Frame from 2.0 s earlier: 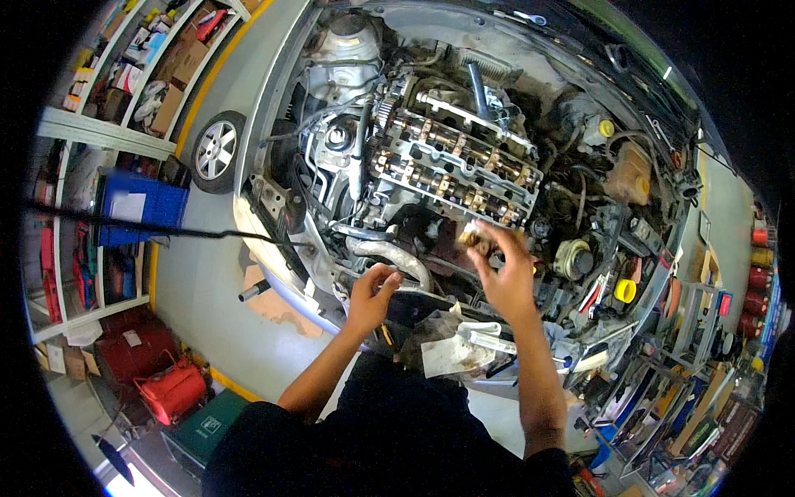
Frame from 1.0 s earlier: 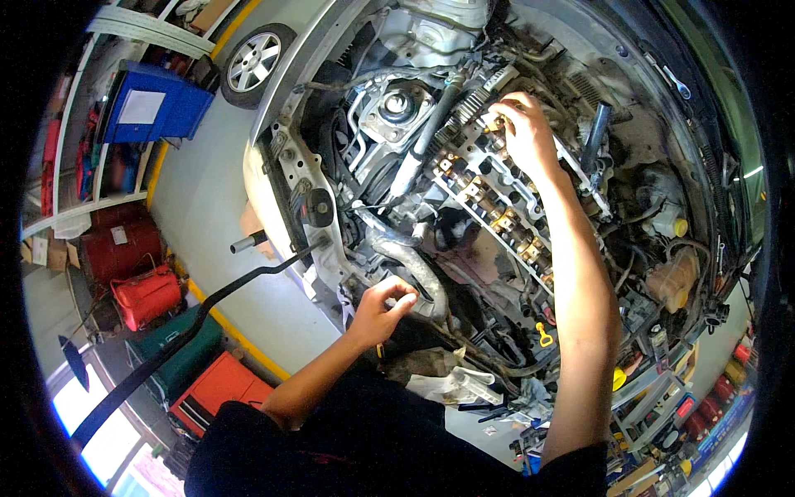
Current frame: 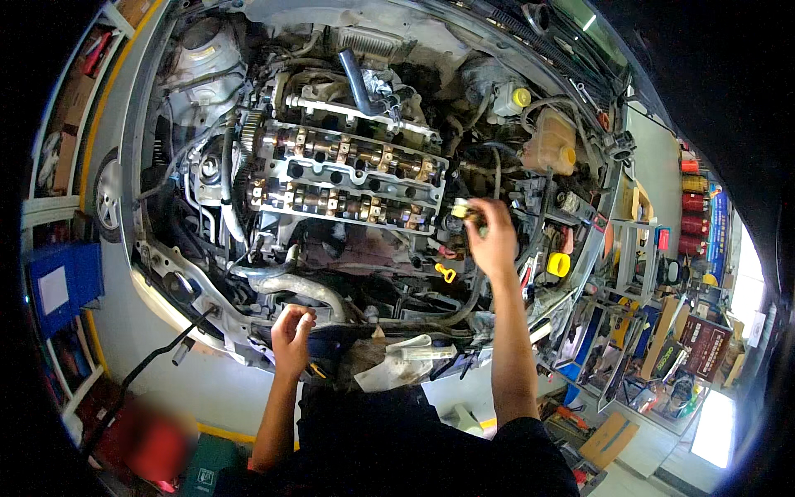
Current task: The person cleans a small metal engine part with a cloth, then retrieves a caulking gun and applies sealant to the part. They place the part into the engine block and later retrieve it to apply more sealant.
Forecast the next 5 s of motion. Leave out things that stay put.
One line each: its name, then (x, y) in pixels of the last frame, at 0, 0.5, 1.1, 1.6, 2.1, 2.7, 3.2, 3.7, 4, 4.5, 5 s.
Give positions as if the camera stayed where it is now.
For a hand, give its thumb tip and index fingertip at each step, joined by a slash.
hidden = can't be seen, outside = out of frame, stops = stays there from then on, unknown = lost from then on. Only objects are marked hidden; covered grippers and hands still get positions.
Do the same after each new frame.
small brass-tinted metal cap: (461, 209) (564, 266) (556, 295) (546, 265) (553, 263) hidden hidden hidden hidden hidden hidden
left hand: (309, 316)/(311, 319) (308, 316)/(310, 319) (311, 316)/(314, 320) (316, 320)/(319, 322) (312, 273)/(311, 271) (302, 167)/(280, 157) (298, 170)/(278, 157) (298, 173)/(279, 156) (293, 170)/(268, 152) (288, 165)/(260, 156) (289, 169)/(262, 155)
right hand: (472, 219)/(476, 202) (559, 264)/(569, 262) (554, 295)/(561, 294) (540, 263)/(549, 262) (543, 261)/(551, 260) (319, 139)/(314, 126) (286, 123)/(277, 119) (282, 124)/(275, 121) (275, 128)/(273, 123) stops

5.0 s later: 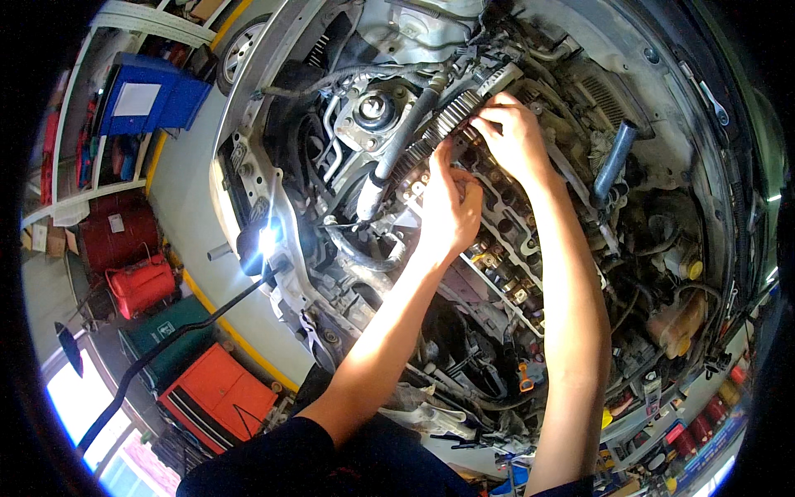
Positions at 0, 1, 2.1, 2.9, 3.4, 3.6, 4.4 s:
semicircular metal camshaft bearing cap: (419, 186) (419, 186) (419, 186) (419, 186) (419, 190) (419, 192) (413, 291)
left hand: (471, 185)/(448, 144) (471, 188)/(452, 159) (468, 201)/(456, 162) (379, 306)/(381, 284) (377, 306)/(376, 287) (377, 306)/(377, 287) (394, 282)/(391, 254)
right hand: (477, 120)/(481, 116) (485, 127)/(489, 119) (461, 139)/(483, 119) (414, 203)/(442, 170) (414, 198)/(434, 171) (412, 199)/(432, 170) (409, 305)/(435, 275)

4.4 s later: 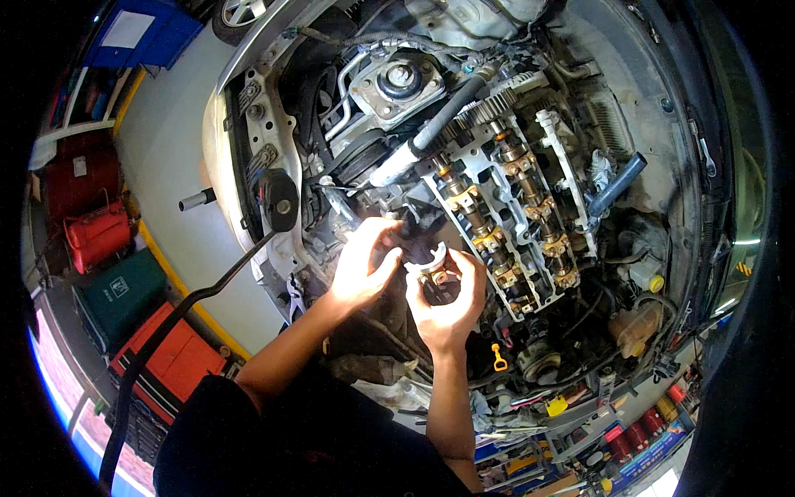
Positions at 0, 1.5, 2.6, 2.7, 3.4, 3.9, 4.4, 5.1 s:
semicircular metal camshaft bearing cap: (429, 265) (433, 274) (425, 307) (428, 310) (452, 338) (433, 418) outside outside
left hand: (398, 253)/(399, 226) (400, 249)/(401, 222) (377, 268)/(384, 240) (380, 273)/(386, 245) (400, 310)/(411, 282) (376, 391)/(392, 374) outside outside
right hand: (416, 278)/(449, 252) (419, 288)/(452, 262) (402, 320)/(442, 293) (404, 324)/(444, 296) (427, 343)/(470, 323) (409, 412)/(452, 405) outside outside

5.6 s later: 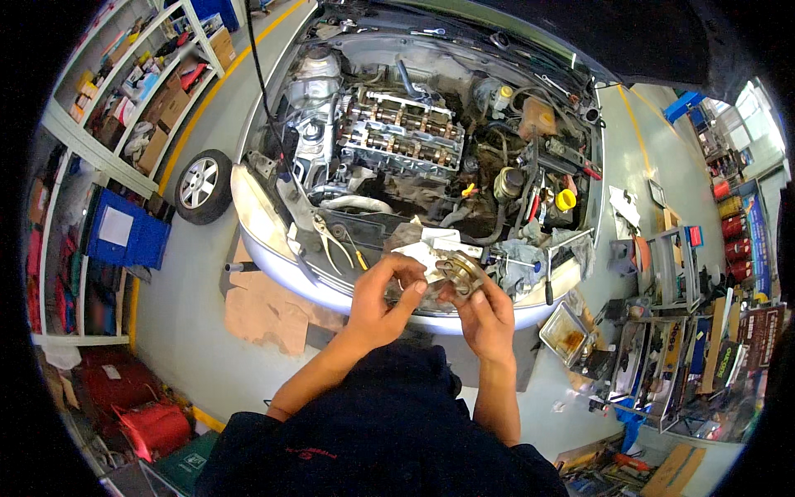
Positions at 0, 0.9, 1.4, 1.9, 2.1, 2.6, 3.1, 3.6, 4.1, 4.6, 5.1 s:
semicircular metal camshaft bearing cap: (458, 273) (457, 322) (456, 305) (474, 311) (475, 311) (466, 306) (460, 304) (484, 297) (504, 308) (481, 306) (438, 284)
stained white wiping cloth: (419, 256) (419, 256) (419, 256) (419, 256) (419, 256) (419, 256) (419, 256) (419, 256) (419, 256) (425, 261) (445, 252)
left hand: (423, 286)/(418, 270) (440, 324)/(441, 317) (436, 287)/(435, 287) (450, 294)/(451, 291) (455, 295)/(453, 290) (468, 302)/(462, 284) (461, 295)/(454, 292) (440, 285)/(452, 290) (356, 266)/(360, 273) (397, 280)/(390, 278) (429, 285)/(433, 277)
right hand: (475, 292)/(459, 260) (485, 320)/(461, 287) (482, 295)/(460, 280) (504, 283)/(473, 285) (505, 279)/(475, 282) (496, 283)/(475, 282) (486, 293)/(478, 294) (507, 275)/(487, 277) (525, 295)/(506, 290) (495, 295)/(482, 294) (448, 270)/(440, 269)

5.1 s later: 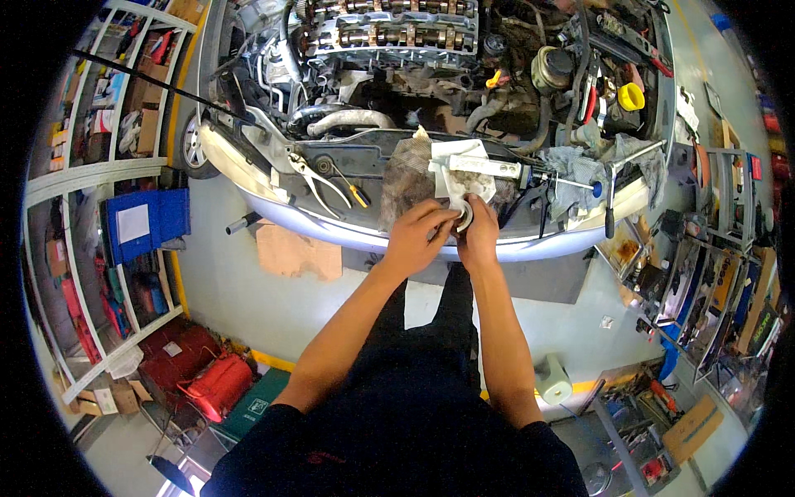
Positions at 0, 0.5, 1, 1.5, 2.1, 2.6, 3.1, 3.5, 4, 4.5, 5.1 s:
semicircular metal camshaft bearing cap: (463, 216) (462, 220) (463, 213) (465, 223) (467, 220) (468, 218) (466, 213) (475, 224) (465, 225) (457, 228) (452, 232)
stained white wiping cloth: (460, 189) (458, 188) (453, 184) (458, 189) (453, 192) (447, 189) (442, 193) (446, 195) (442, 197) (455, 195) (457, 196)
left hand: (447, 226)/(452, 215) (448, 223)/(461, 210) (448, 218)/(457, 203) (445, 224)/(459, 214) (449, 227)/(463, 221) (445, 222)/(462, 203) (434, 219)/(442, 205) (425, 218)/(426, 212) (417, 221)/(414, 211) (441, 234)/(443, 225) (441, 231)/(449, 223)
right hand: (476, 196)/(465, 195) (475, 195)/(462, 191) (477, 195)/(466, 195) (467, 194)/(457, 190) (463, 192)/(454, 196) (470, 189)/(459, 189) (481, 195)/(469, 199) (481, 205)/(475, 208) (473, 206)/(463, 210) (468, 208)/(458, 208) (466, 208)/(455, 210)

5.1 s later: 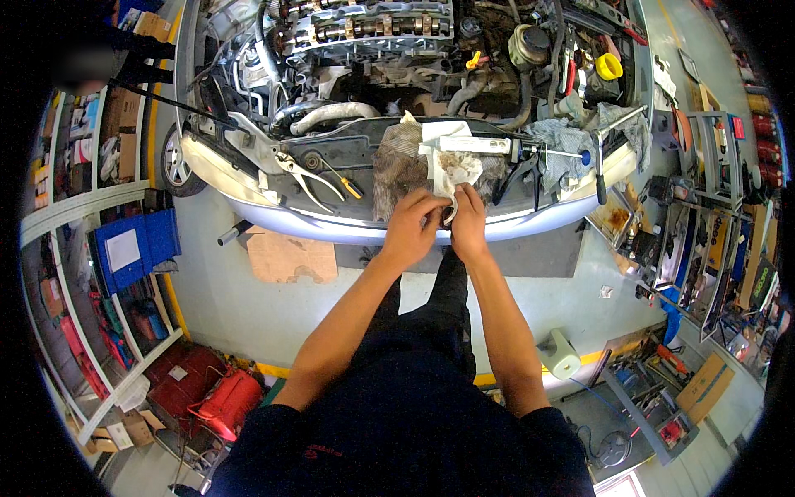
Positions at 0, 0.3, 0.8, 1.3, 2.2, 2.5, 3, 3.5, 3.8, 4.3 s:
semicircular metal camshaft bearing cap: (450, 212) (455, 223) (456, 217) (453, 211) (467, 210) (455, 231) (411, 263) (370, 266) (379, 261) (423, 249)
stained white wiping cloth: (452, 175) (451, 178) (449, 174) (444, 173) (425, 188) (421, 199) (410, 196) stops
left hand: (439, 212)/(447, 204) (435, 224)/(451, 217) (431, 217)/(450, 211) (431, 212)/(447, 198) (387, 220)/(384, 204) (386, 245)/(382, 219) (414, 295)/(402, 226) (379, 296)/(363, 231) (384, 296)/(371, 235) (396, 282)/(388, 246)
right hand: (460, 187)/(450, 191) (450, 188)/(438, 191) (445, 181)/(438, 189) (452, 182)/(442, 185) (473, 188)/(466, 192) (466, 199)/(448, 211) (451, 233)/(422, 230) (395, 261)/(384, 236) (399, 282)/(393, 240) (465, 252)/(429, 223)

